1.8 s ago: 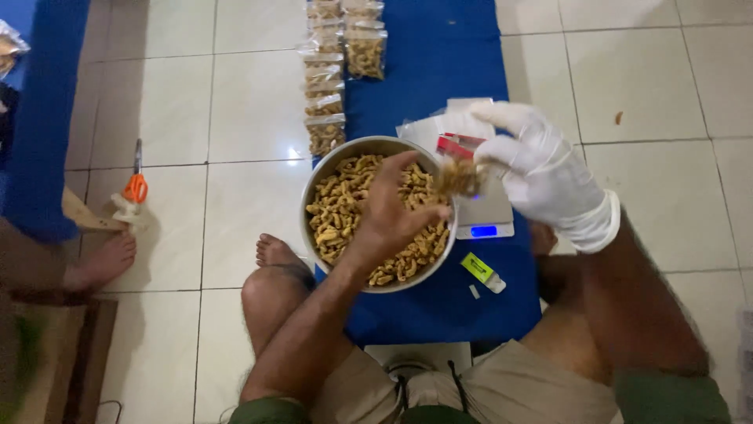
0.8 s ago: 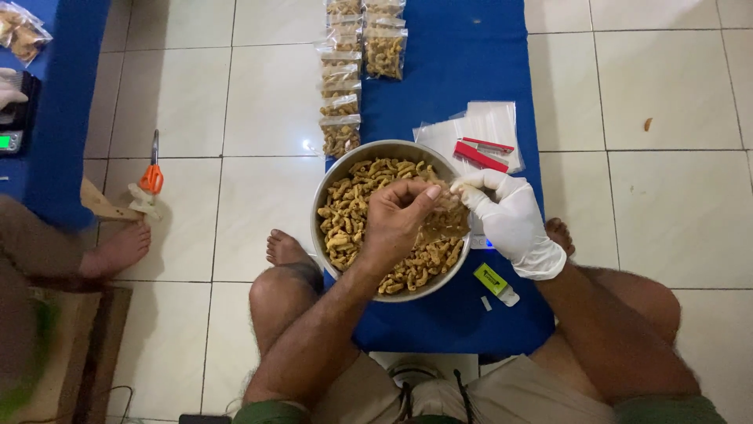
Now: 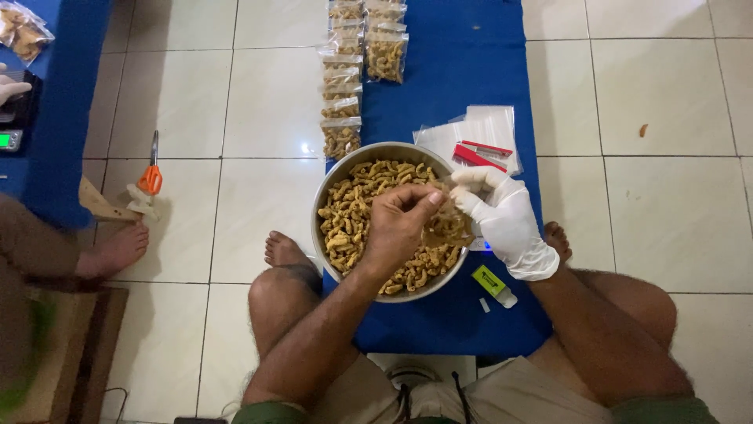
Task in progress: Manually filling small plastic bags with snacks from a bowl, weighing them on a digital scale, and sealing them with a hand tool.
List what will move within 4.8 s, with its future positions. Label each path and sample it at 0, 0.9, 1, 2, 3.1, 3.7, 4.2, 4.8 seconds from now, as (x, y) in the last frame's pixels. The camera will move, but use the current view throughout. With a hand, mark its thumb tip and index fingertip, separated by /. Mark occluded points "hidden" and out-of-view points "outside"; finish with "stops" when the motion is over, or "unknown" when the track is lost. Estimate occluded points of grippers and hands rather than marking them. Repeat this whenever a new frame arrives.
clear plastic bag of snacks: (447, 219) (443, 225) (443, 225) (444, 216) (446, 232) (438, 233) (445, 219) (449, 218)
left hand: (440, 194)/(444, 195) (413, 190)/(427, 191) (412, 192)/(424, 189) (424, 186)/(432, 188) (441, 201)/(443, 198) (424, 192)/(438, 209) (423, 185)/(441, 192) (437, 194)/(451, 190)
right hand: (449, 191)/(451, 177) (466, 187)/(464, 179) (469, 189)/(467, 182) (459, 191)/(462, 178) (452, 207)/(446, 199) (462, 194)/(449, 200) (479, 193)/(463, 197) (466, 210)/(459, 192)

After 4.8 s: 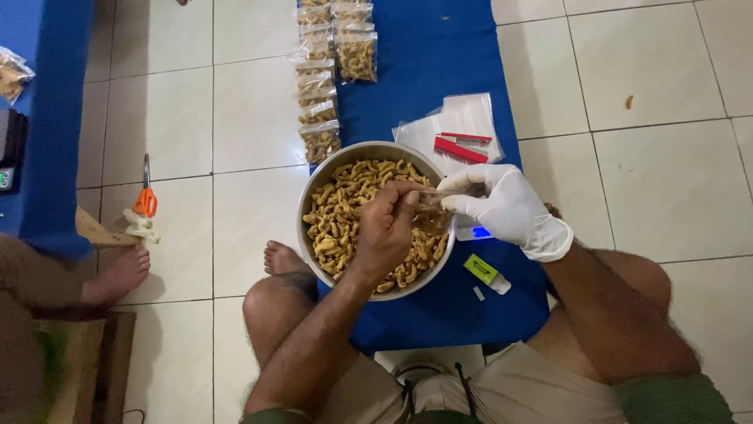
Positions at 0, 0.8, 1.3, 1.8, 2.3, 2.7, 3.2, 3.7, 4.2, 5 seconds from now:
clear plastic bag of snacks: (431, 213) (423, 198) (418, 199) (422, 207) (423, 211) (423, 213) (425, 212) (429, 219) (428, 219) (393, 186)
red stapler: (461, 147) (462, 149) (475, 123) (456, 155) (453, 159) (453, 158) (458, 156) (446, 165) (448, 165) (453, 147)
left hand: (415, 191)/(429, 186) (406, 186)/(407, 181) (402, 184)/(404, 180) (419, 192)/(418, 186) (419, 192)/(420, 190) (421, 195)/(421, 190) (410, 191)/(415, 189) (421, 194)/(426, 194) (418, 193)/(424, 192) (366, 171)/(373, 172)
right hand: (448, 203)/(439, 187) (465, 168)/(471, 137) (468, 141)/(479, 124) (445, 177)/(452, 147) (442, 177)/(450, 155) (441, 180)/(451, 157) (441, 176)/(454, 147) (429, 187)/(440, 156) (431, 181)/(444, 153) (454, 144)/(456, 128)

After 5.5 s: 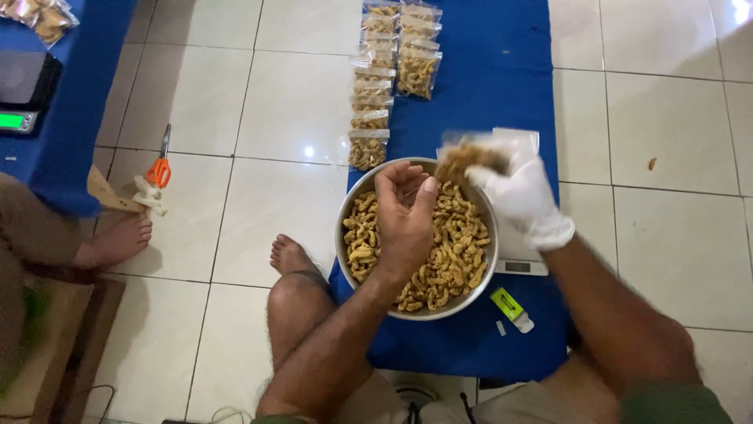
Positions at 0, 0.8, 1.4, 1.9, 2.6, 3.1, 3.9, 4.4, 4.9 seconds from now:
clear plastic bag of snacks: (471, 160) (420, 82) stops
small clear plastic bag: hidden hidden hidden hidden hidden (462, 154) (482, 121) (464, 190) (465, 195)
left hand: (428, 179)/(414, 165) (424, 183)/(411, 164) (430, 183)/(417, 164) (424, 182)/(412, 165) (422, 179)/(411, 159) (420, 180)/(410, 162) (433, 178)/(411, 158) (439, 183)/(438, 186) (454, 188)/(457, 188)
right hand: (454, 170)/(449, 154) (421, 99)/(430, 87) (483, 108)/(487, 99) (499, 158)/(503, 140) (460, 156)/(455, 129) (460, 155)/(462, 125) (505, 116)/(494, 109) (490, 193)/(493, 164) (476, 205)/(482, 169)

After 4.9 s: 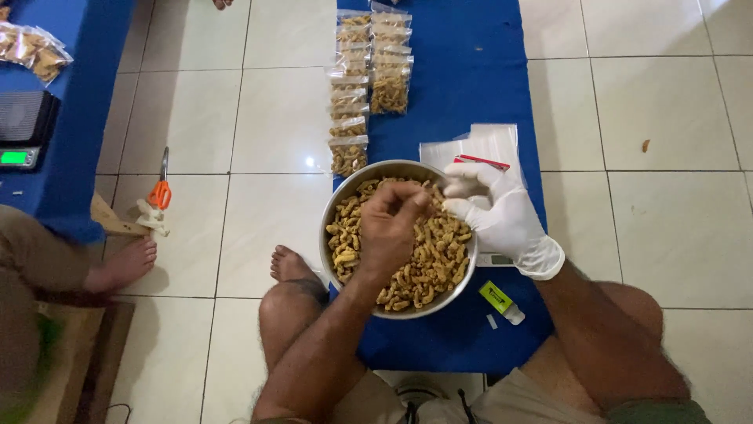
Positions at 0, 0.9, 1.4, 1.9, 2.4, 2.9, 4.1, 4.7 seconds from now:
small clear plastic bag: (433, 198) (440, 214) (438, 201) (434, 207) (427, 228) (426, 249) (421, 245) (427, 229)
left hand: (422, 192)/(425, 192) (429, 210)/(423, 220) (422, 194)/(425, 213) (432, 202)/(437, 217) (417, 207)/(416, 232) (427, 225)/(414, 253) (418, 247)/(420, 223) (406, 230)/(413, 199)
right hand: (444, 207)/(446, 172) (446, 198)/(459, 178) (434, 211)/(435, 199) (437, 210)/(433, 198) (466, 227)/(435, 227) (428, 261)/(434, 260) (427, 263)/(408, 237) (426, 246)/(415, 216)

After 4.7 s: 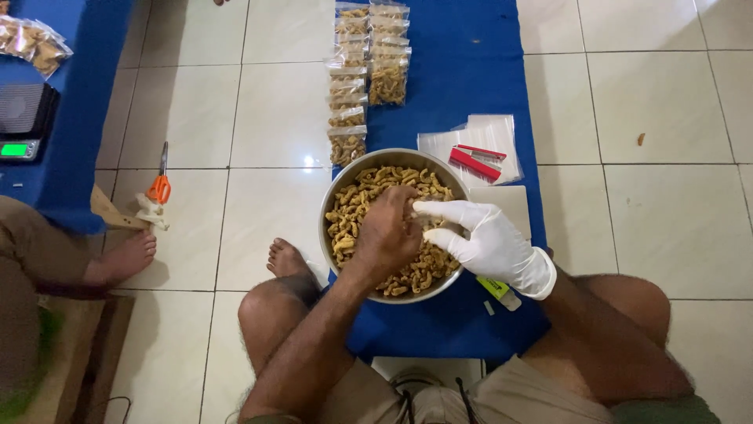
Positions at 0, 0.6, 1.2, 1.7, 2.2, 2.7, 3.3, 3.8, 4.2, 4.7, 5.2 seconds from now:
small clear plastic bag: (428, 221) (433, 220) (434, 219) (433, 214) (424, 205) (407, 211) (394, 204) (390, 205) (414, 211) (415, 210) (385, 195)
left hand: (408, 223)/(415, 192) (421, 221)/(417, 190) (418, 211)/(414, 189) (419, 214)/(413, 187) (404, 203)/(404, 178) (409, 206)/(399, 182) (393, 213)/(387, 178) (390, 219)/(389, 184) (401, 214)/(400, 190) (409, 233)/(413, 194) (389, 216)/(390, 175)
right hand: (427, 237)/(417, 208) (426, 235)/(419, 199) (432, 241)/(423, 198) (437, 231)/(426, 187) (452, 220)/(440, 185) (456, 215)/(449, 199) (428, 275)/(422, 249) (431, 257)/(429, 250) (451, 208)/(454, 184) (424, 208)/(406, 194) (401, 287)/(386, 243)

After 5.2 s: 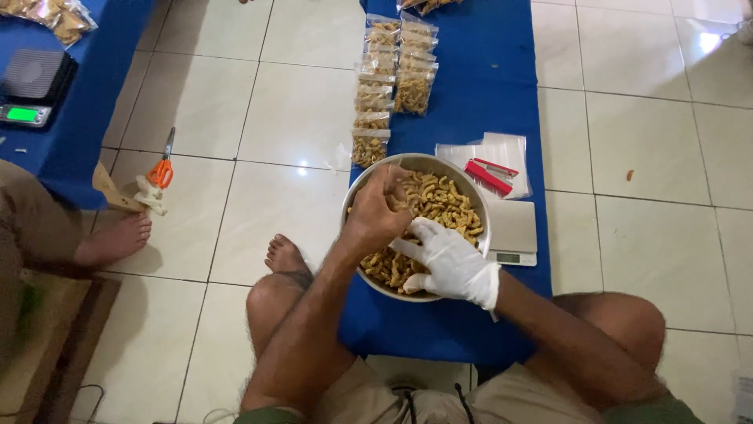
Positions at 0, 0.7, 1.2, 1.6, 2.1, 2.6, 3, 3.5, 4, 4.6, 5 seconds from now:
small clear plastic bag: (400, 194) (400, 192) (402, 190) (401, 193) (424, 209) (428, 209) (411, 192) (434, 203) (429, 202) (403, 187) (405, 187)
handful of snack pieces: hidden hidden hidden (446, 239) (467, 182) (429, 199) (414, 194) (430, 207) (428, 205) (404, 193) (405, 193)
left hand: (401, 214)/(406, 175) (403, 216)/(404, 175) (406, 216)/(408, 176) (403, 217)/(406, 176) (416, 231)/(426, 191) (423, 229)/(430, 195) (419, 215)/(423, 181) (433, 234)/(445, 199) (435, 223)/(436, 185) (417, 215)/(415, 176) (418, 215)/(415, 179)
right hand: (405, 286)/(394, 242) (431, 273)/(423, 259) (434, 266)/(427, 255) (436, 249)/(425, 238) (462, 199)/(445, 174) (449, 193)/(422, 186) (467, 206)/(453, 192) (458, 187)/(449, 169) (465, 173)/(459, 156) (414, 259)/(411, 247) (425, 268)/(421, 258)

